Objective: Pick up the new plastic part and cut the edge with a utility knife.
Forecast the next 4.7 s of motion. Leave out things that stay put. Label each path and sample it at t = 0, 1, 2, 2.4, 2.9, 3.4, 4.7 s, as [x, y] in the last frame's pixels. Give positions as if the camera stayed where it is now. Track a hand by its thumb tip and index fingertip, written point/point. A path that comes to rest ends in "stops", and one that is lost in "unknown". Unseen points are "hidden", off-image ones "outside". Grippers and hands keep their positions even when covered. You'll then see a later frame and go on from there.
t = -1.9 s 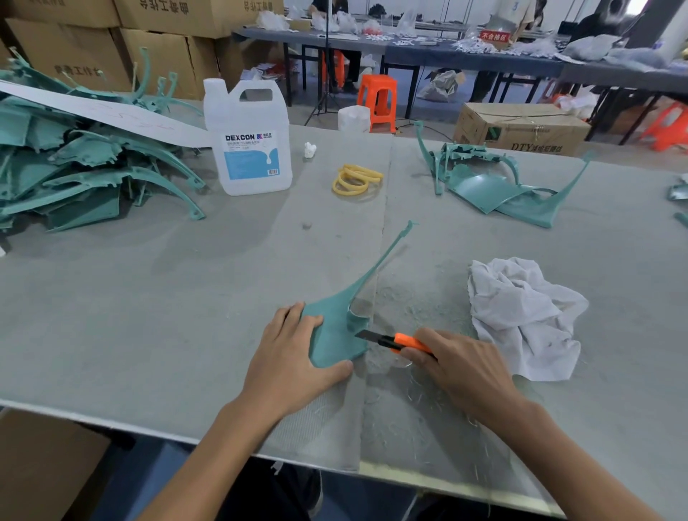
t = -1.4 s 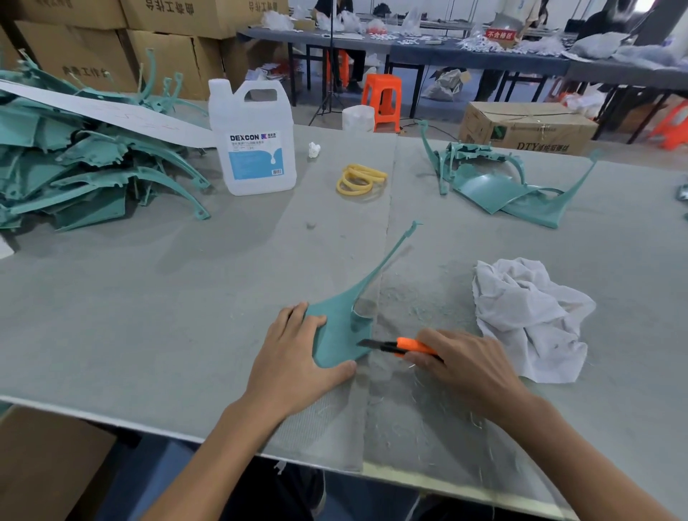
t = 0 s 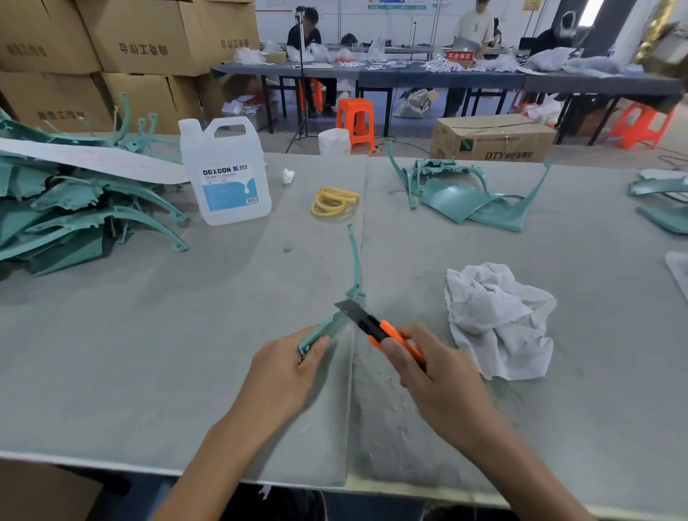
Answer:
teal plastic part with long curved arm: [331, 323] [338, 318] [335, 316] [336, 313] [322, 309] [334, 315] [375, 323]
orange and black utility knife: [387, 333] [408, 300] [379, 317] [377, 315] [450, 303] [332, 300] [435, 300]
left hand: [325, 337]/[328, 330] [330, 329]/[340, 350] [328, 324]/[316, 353] [326, 322]/[317, 347] [300, 318]/[304, 303] [338, 329]/[347, 313] [311, 305]/[318, 316]
right hand: [392, 344]/[397, 351] [407, 303]/[426, 321] [381, 323]/[395, 341] [377, 319]/[393, 339] [450, 310]/[447, 321] [340, 307]/[348, 298] [399, 304]/[420, 306]

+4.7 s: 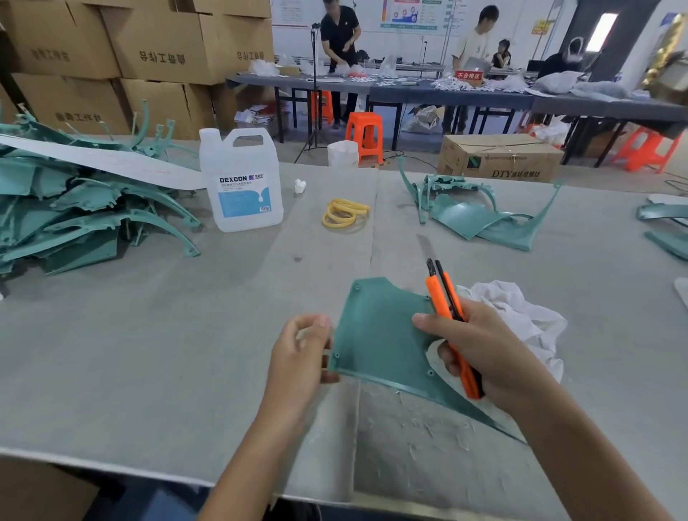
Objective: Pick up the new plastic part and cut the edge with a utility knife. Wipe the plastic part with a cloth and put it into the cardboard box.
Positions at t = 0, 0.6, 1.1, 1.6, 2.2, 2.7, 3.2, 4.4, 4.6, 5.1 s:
teal plastic part with long curved arm: [387, 336] [363, 326] [330, 328] [303, 344] [306, 348] [299, 349] stops
orange and black utility knife: [448, 317] [424, 341] [385, 303] [381, 357] [365, 341] [348, 375] [339, 349] [360, 362] [405, 359] [456, 388]
white cloth: [518, 320] [518, 320] [518, 320] [518, 320] [518, 320] [518, 320] [518, 320] [518, 320] [518, 320] [494, 338]
left hand: [324, 316]/[330, 327] [353, 326]/[376, 324] [338, 361]/[351, 325] [301, 323]/[294, 324] [302, 321]/[303, 324] [294, 322]/[281, 327] [292, 322]/[288, 326] [292, 324]/[275, 331] [290, 328]/[276, 336] [295, 331]/[278, 338]
right hand: [412, 319]/[433, 322] [388, 336]/[388, 341] [391, 309]/[385, 299] [367, 346]/[362, 336] [345, 327]/[348, 294] [340, 360]/[332, 340] [329, 335]/[328, 312] [356, 356]/[353, 342] [396, 355]/[402, 348] [475, 324]/[489, 298]

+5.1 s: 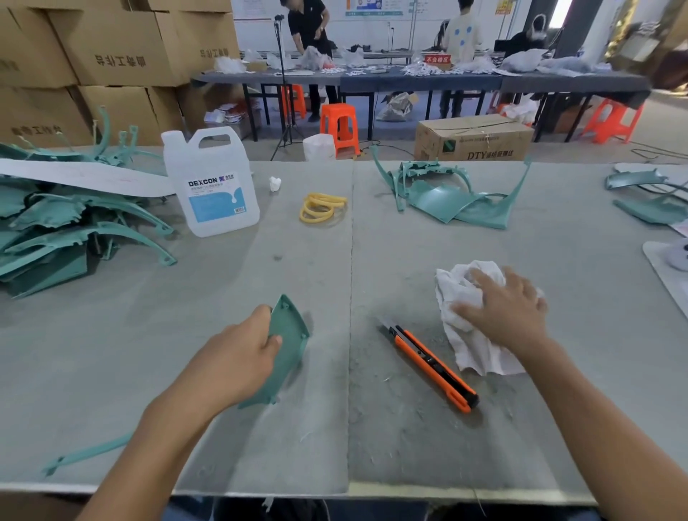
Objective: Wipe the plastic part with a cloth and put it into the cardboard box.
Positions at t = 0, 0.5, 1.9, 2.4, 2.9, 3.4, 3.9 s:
teal plastic part with long curved arm: [282, 352] [290, 285] [395, 170] [402, 256] [365, 266] [384, 330] [411, 281]
white cloth: [475, 317] [491, 243] [418, 233] [451, 293] [441, 261] [358, 267] [357, 271]
left hand: [277, 330]/[261, 339] [271, 279]/[278, 255] [398, 190]/[399, 157] [402, 319]/[355, 271] [347, 301]/[339, 256] [372, 341]/[382, 292] [352, 286]/[372, 267]
right hand: [458, 305]/[469, 278] [490, 253]/[511, 212] [428, 183]/[388, 187] [440, 252]/[427, 246] [407, 263]/[396, 249] [368, 271]/[365, 247] [356, 295]/[354, 290]

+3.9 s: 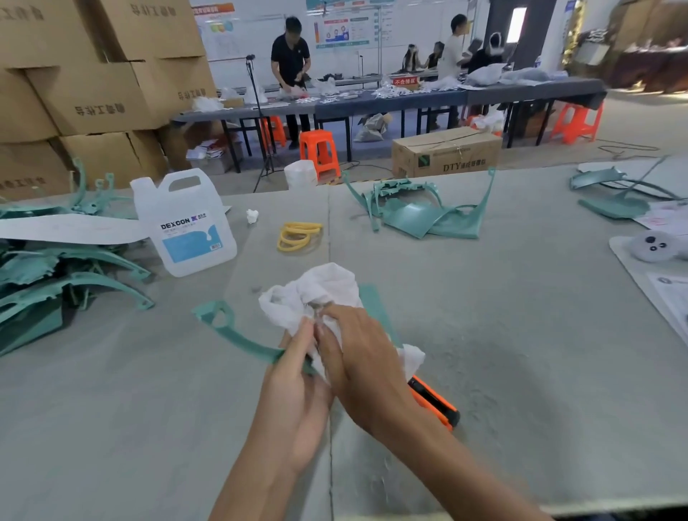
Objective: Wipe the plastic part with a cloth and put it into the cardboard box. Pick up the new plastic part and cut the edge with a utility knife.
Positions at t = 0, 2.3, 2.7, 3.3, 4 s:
white cloth: [320, 301] hidden [462, 320] stops

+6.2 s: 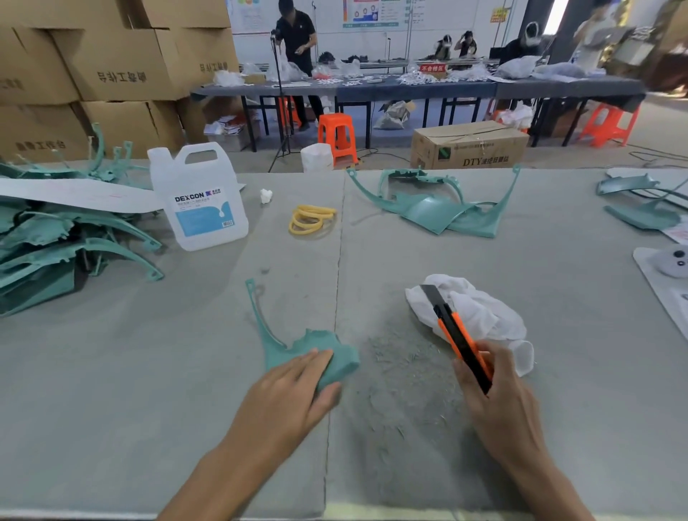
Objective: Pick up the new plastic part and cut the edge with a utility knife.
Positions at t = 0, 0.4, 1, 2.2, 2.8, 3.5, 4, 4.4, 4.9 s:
teal plastic part with long curved arm: [317, 357] [301, 352] [288, 355] [274, 345] [267, 339] [302, 371] [328, 376] [334, 382] [326, 387]
orange and black utility knife: [458, 337] [419, 349] [357, 373] [330, 342] [331, 332] [358, 314] [370, 319] [338, 329] [324, 320]
left hand: [339, 385]/[327, 359] [300, 388]/[309, 355] [298, 381]/[291, 366] [278, 365]/[277, 364] [261, 358]/[261, 370] [268, 340]/[283, 342] [295, 369]/[309, 356] [297, 368]/[311, 381] [295, 376]/[310, 387]
right hand: [458, 366]/[472, 354] [427, 372]/[420, 353] [365, 384]/[359, 376] [336, 354]/[340, 356] [338, 341]/[347, 345] [361, 324]/[360, 332] [350, 348]/[367, 332] [337, 333]/[350, 321] [343, 317]/[338, 317]

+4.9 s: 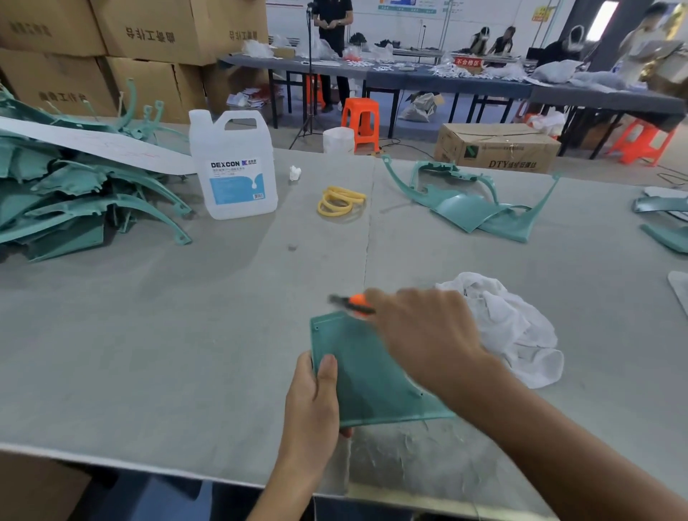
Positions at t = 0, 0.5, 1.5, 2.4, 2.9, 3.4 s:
teal plastic part with long curved arm: [360, 371] [362, 370] [355, 332] [349, 350] [356, 348] [334, 328]
orange and black utility knife: [363, 304] [380, 296] [383, 276] [360, 311] [373, 299] [400, 302]
left hand: [331, 355]/[343, 368] [329, 356]/[341, 367] [342, 360]/[353, 350] [346, 362]/[355, 356] [351, 366]/[362, 363] [320, 345]/[338, 346]
right hand: [383, 303]/[377, 302] [386, 286]/[394, 291] [372, 303]/[398, 305] [360, 310]/[375, 308] [372, 300]/[381, 295] [406, 315]/[410, 329]

